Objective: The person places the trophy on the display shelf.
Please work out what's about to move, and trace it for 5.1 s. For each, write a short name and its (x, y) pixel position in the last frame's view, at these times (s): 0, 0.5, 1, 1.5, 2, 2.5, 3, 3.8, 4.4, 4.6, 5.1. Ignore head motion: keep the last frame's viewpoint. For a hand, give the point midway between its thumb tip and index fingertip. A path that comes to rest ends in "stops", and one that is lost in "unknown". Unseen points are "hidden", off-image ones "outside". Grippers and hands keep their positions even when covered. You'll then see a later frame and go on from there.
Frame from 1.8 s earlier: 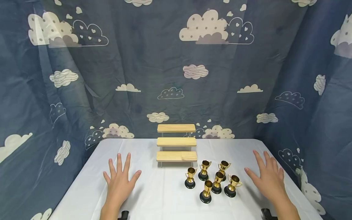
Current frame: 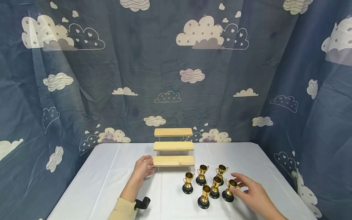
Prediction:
small gold trophy with black base: (230, 190) (230, 190) (230, 190) (230, 191) (231, 191) (232, 189) (232, 186) (232, 179) (229, 170) (228, 168) (222, 163)
left hand: (157, 156) (158, 158) (160, 161) stops
right hand: (234, 179) (235, 182) (233, 182) (234, 182) (234, 182) (237, 180) (237, 178) (236, 168) (234, 159) (233, 159) (228, 155)

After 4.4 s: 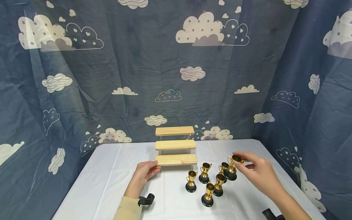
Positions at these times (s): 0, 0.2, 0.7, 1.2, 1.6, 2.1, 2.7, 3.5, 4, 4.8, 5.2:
small gold trophy with black base: (233, 167) (231, 166) (225, 161) (220, 153) (217, 149) (210, 143) (204, 138) (192, 128) (186, 124) (178, 123) (175, 124)
right hand: (237, 157) (236, 157) (231, 153) (227, 145) (223, 141) (215, 136) (209, 130) (195, 121) (189, 116) (180, 115) (178, 116)

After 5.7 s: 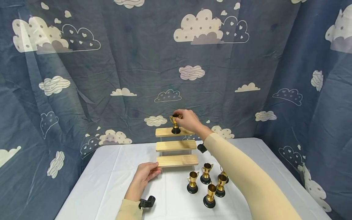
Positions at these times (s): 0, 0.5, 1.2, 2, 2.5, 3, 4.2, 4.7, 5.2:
right hand: (179, 116) (178, 116) (182, 112) (194, 112) (197, 118) (200, 130) (226, 152) (231, 159) (229, 164)

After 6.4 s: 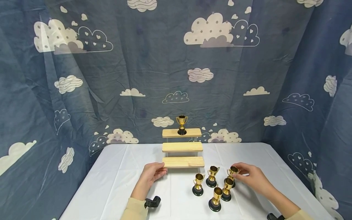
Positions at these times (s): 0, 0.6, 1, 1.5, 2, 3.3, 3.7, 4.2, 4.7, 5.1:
small gold trophy with black base: (232, 176) (233, 175) (234, 175) (235, 172) (234, 170) (223, 154) (219, 152) (211, 147) (203, 141) (196, 133)
right hand: (235, 169) (237, 168) (237, 166) (239, 163) (239, 161) (228, 147) (224, 144) (216, 140) (208, 134) (201, 127)

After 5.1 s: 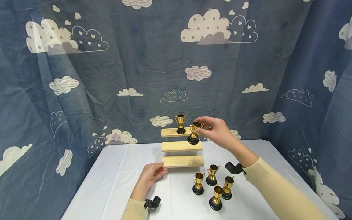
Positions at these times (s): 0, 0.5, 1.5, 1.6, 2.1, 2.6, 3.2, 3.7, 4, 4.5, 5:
small gold trophy with black base: (195, 133) (187, 133) (173, 134) (173, 135) (172, 137) stops
right hand: (200, 125) (192, 125) (177, 126) (176, 127) (175, 129) (175, 132) (176, 132) (179, 131) (181, 131) (186, 129) (191, 132)

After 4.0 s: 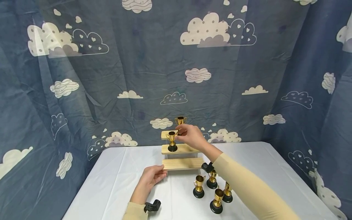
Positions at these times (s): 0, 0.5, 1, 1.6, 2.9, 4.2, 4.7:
right hand: (180, 133) (186, 131) (191, 134) (198, 139) (202, 167) (201, 179) (202, 181)

